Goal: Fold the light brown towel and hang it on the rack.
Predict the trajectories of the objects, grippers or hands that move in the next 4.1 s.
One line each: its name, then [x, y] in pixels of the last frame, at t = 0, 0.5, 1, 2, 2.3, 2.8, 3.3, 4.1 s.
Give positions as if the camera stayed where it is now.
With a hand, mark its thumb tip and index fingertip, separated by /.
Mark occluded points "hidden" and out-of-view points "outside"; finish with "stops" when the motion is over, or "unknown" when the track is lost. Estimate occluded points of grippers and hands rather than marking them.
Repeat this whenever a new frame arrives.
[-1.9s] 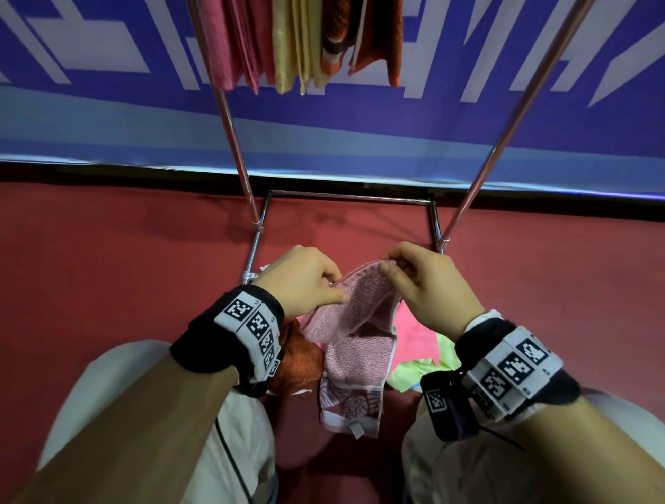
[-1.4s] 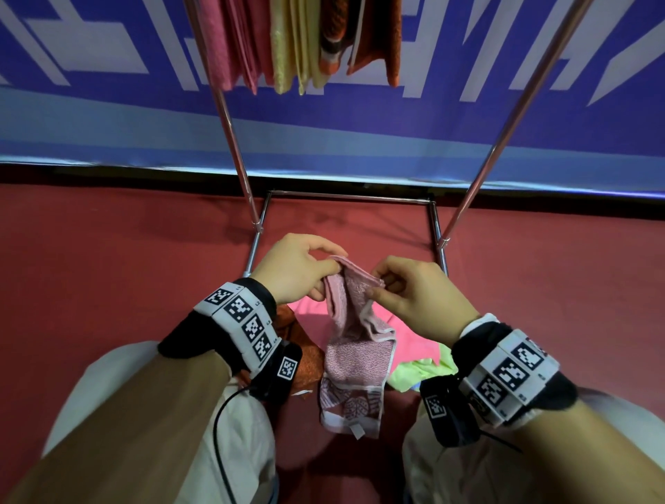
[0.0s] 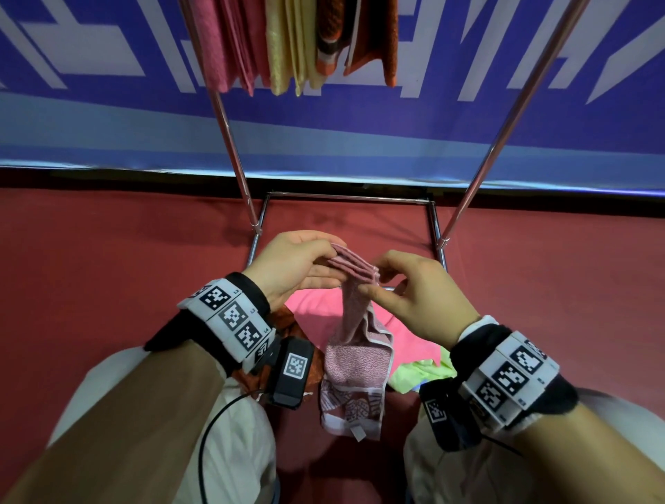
light brown patterned towel: [359, 346] [366, 333] [365, 336] [390, 446] [373, 404] [369, 324] [380, 289] [357, 285]
left hand: [331, 254]/[345, 248] [353, 265]/[360, 233] [349, 230]/[352, 229] unknown
right hand: [360, 287]/[368, 276] [386, 257]/[391, 251] [408, 241]/[402, 231] unknown

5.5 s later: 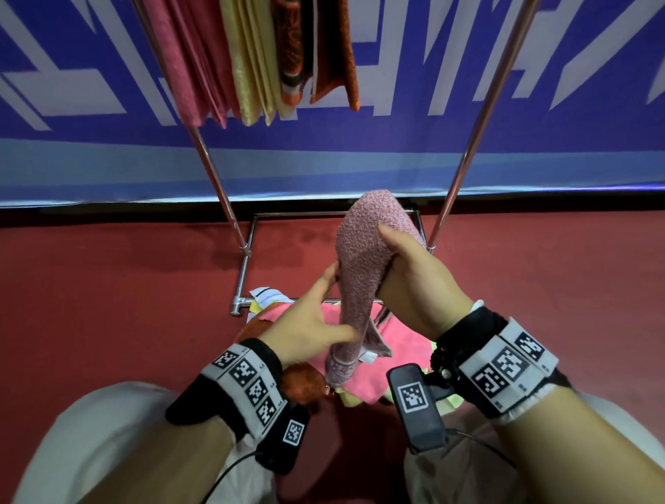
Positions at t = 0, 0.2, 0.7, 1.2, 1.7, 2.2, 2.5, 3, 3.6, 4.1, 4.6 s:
light brown patterned towel: [364, 270] [362, 272] [362, 282] [342, 317] [343, 303] [357, 297] [372, 295] [383, 295] [380, 291] [383, 294] [381, 287]
left hand: [360, 337]/[346, 259] [356, 323]/[335, 248] [352, 290]/[346, 272] [342, 276]/[347, 257] [335, 268]/[340, 262] [351, 322]/[350, 299] [356, 338]/[352, 316] [345, 369]/[351, 337] [340, 352]/[345, 344] [329, 382]/[329, 365] [333, 388]/[330, 360]
right hand: [374, 229]/[346, 230] [365, 233]/[342, 242] [372, 238]/[355, 238] [359, 242]/[326, 249] [352, 240]/[333, 257] [385, 218]/[344, 228] [448, 184]/[367, 203] [482, 180]/[392, 195] [485, 180]/[400, 191] [486, 185]/[403, 195] [484, 176]/[398, 190]

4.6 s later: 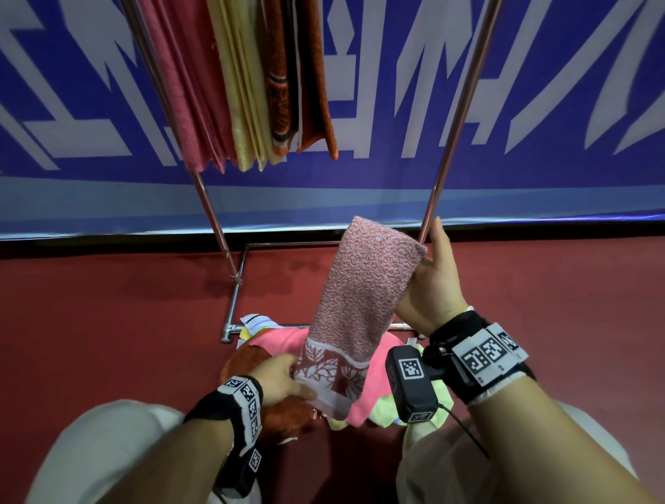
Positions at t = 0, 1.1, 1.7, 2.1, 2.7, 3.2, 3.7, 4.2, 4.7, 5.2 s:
light brown patterned towel: [357, 307] [332, 140] outside outside outside outside outside outside outside outside
left hand: [318, 402]/[315, 377] outside/[328, 15] outside outside outside outside outside outside [342, 65]/[370, 78] [353, 65]/[379, 78]
right hand: [430, 216]/[367, 226] outside/[298, 23] outside outside outside outside outside outside outside/[348, 31] [350, 48]/[342, 79]

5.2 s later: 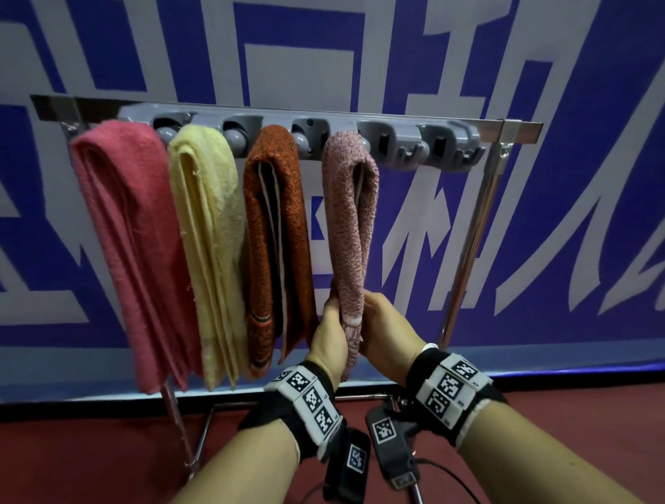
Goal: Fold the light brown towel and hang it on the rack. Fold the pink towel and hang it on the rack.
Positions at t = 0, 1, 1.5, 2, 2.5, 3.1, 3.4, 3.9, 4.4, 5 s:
light brown patterned towel: [350, 239] [335, 300] stops
right hand: [341, 285]/[331, 303] [368, 338]/[351, 335] [390, 427]/[349, 419] outside outside outside outside outside outside outside

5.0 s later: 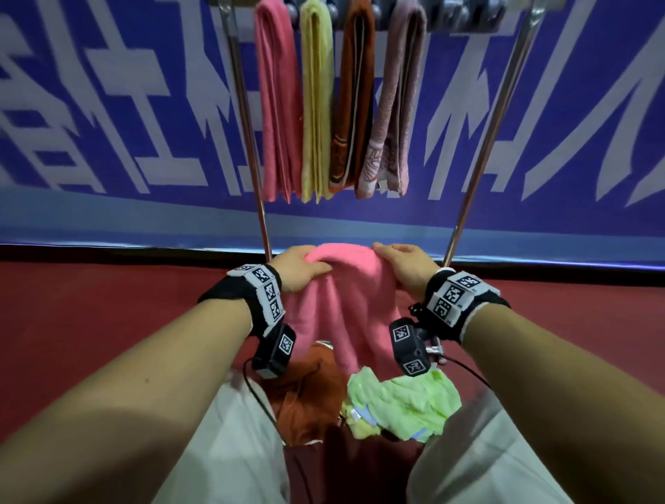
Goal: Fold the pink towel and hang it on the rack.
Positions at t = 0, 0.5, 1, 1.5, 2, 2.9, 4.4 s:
bright pink towel: [345, 303] [345, 304] [357, 316] [358, 346] [373, 372] [364, 346] [351, 363]
left hand: [330, 268]/[331, 266] [344, 271]/[337, 281] [362, 251]/[361, 262] [370, 268]/[369, 268] [359, 263]/[364, 262] [361, 305]/[352, 310] [323, 288]/[330, 286]
right hand: [370, 242]/[373, 260] [370, 236]/[366, 245] [357, 270]/[362, 265] [359, 282]/[366, 270] [368, 278]/[371, 278] [388, 251]/[387, 266] [376, 335]/[360, 340]

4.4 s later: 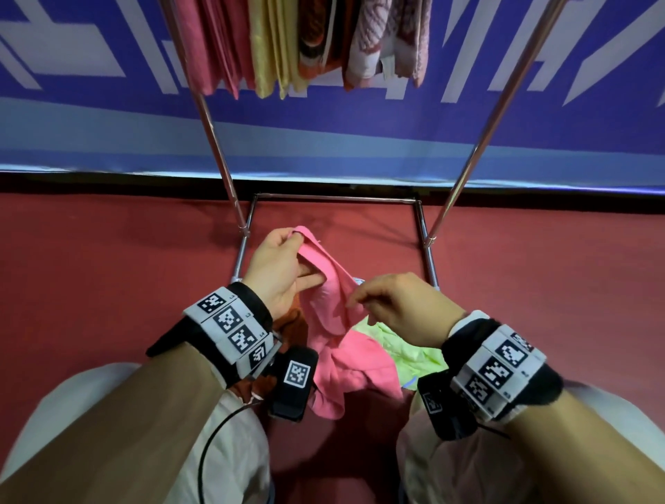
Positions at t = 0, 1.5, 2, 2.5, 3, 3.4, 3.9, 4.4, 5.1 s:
bright pink towel: [338, 333] [359, 319] [360, 317] [352, 317] [355, 325] [345, 330] hidden [335, 371] [352, 333]
left hand: [298, 235]/[308, 232] [293, 258]/[315, 257] [331, 277]/[323, 272] [306, 229]/[302, 219] [273, 129]/[266, 139] outside unknown
right hand: [374, 304]/[351, 312] [401, 252]/[404, 262] [421, 237]/[420, 247] [423, 226]/[422, 233] [472, 140]/[469, 161] outside unknown

